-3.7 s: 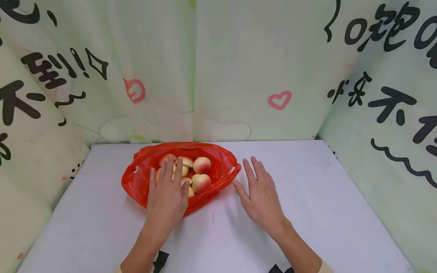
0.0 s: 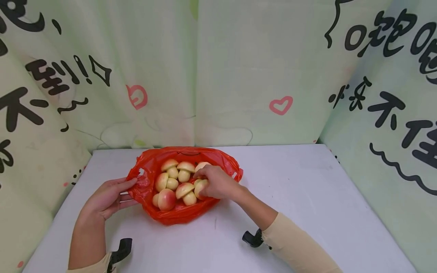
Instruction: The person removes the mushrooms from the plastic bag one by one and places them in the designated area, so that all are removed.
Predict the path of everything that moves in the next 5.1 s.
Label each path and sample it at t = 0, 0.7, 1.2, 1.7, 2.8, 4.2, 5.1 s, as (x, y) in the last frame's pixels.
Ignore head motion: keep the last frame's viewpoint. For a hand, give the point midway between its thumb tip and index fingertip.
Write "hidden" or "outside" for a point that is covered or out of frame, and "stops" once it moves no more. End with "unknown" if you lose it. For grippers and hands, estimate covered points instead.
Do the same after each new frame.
cream toy mushroom with pink cap: (201, 189) (201, 189) (201, 190) (202, 188) (211, 175) (236, 154) (251, 156)
right hand: (203, 184) (204, 186) (204, 188) (205, 186) (213, 172) (238, 154) (254, 154)

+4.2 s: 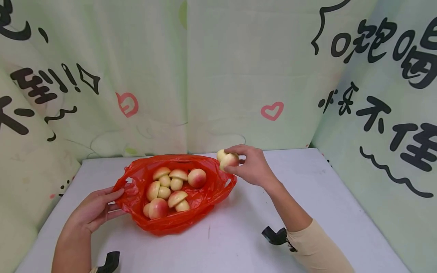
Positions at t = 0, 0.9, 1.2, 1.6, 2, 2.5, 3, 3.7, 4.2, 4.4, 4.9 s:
cream toy mushroom with pink cap: (228, 160) (243, 161) (245, 164) (246, 169) (248, 172) stops
right hand: (230, 160) (247, 160) (249, 162) (250, 165) (251, 168) (252, 169) (252, 169) (250, 168) (250, 165) (249, 163) (246, 158)

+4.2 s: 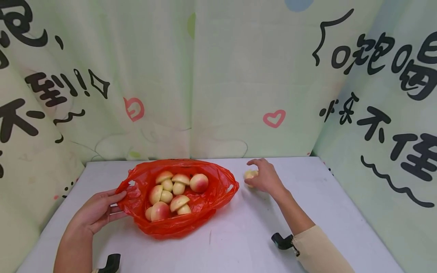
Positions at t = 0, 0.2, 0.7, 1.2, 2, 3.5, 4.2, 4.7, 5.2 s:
right hand: (252, 171) (251, 169) (248, 164) (242, 162) (217, 172) (185, 201) (186, 208) stops

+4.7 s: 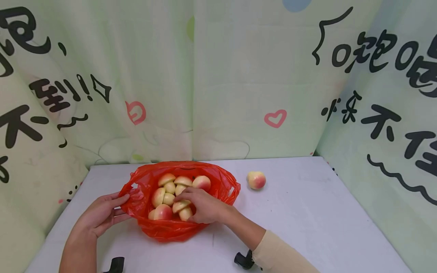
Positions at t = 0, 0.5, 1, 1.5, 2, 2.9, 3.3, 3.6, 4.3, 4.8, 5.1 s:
cream toy mushroom with pink cap: (183, 209) (182, 210) (182, 210) (184, 208) (185, 207) (190, 197) (195, 192) (199, 189) (210, 179) (219, 173) (224, 171)
right hand: (188, 208) (187, 208) (188, 208) (189, 207) (189, 206) (193, 196) (198, 191) (202, 188) (213, 179) (223, 173) (227, 171)

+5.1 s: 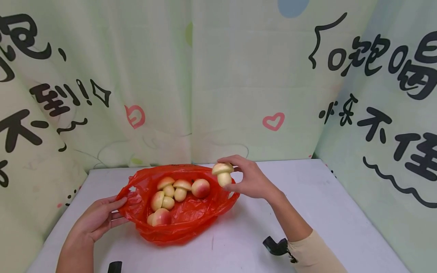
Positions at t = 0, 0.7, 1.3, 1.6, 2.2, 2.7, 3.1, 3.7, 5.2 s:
cream toy mushroom with pink cap: (223, 174) (236, 170) (243, 169) (248, 168) (256, 168) (264, 170) (268, 171) (270, 175) (270, 180)
right hand: (226, 173) (239, 170) (247, 169) (250, 168) (259, 168) (267, 168) (271, 169) (273, 173) (272, 179)

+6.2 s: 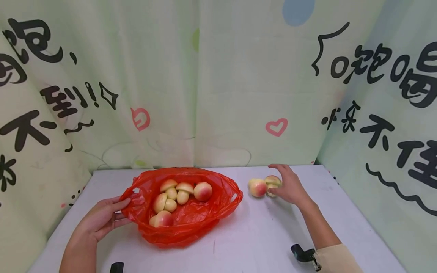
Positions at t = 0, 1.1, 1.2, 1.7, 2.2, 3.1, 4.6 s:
right hand: (274, 177) (246, 170) (243, 171) (229, 176) (217, 183) (191, 194) (168, 206)

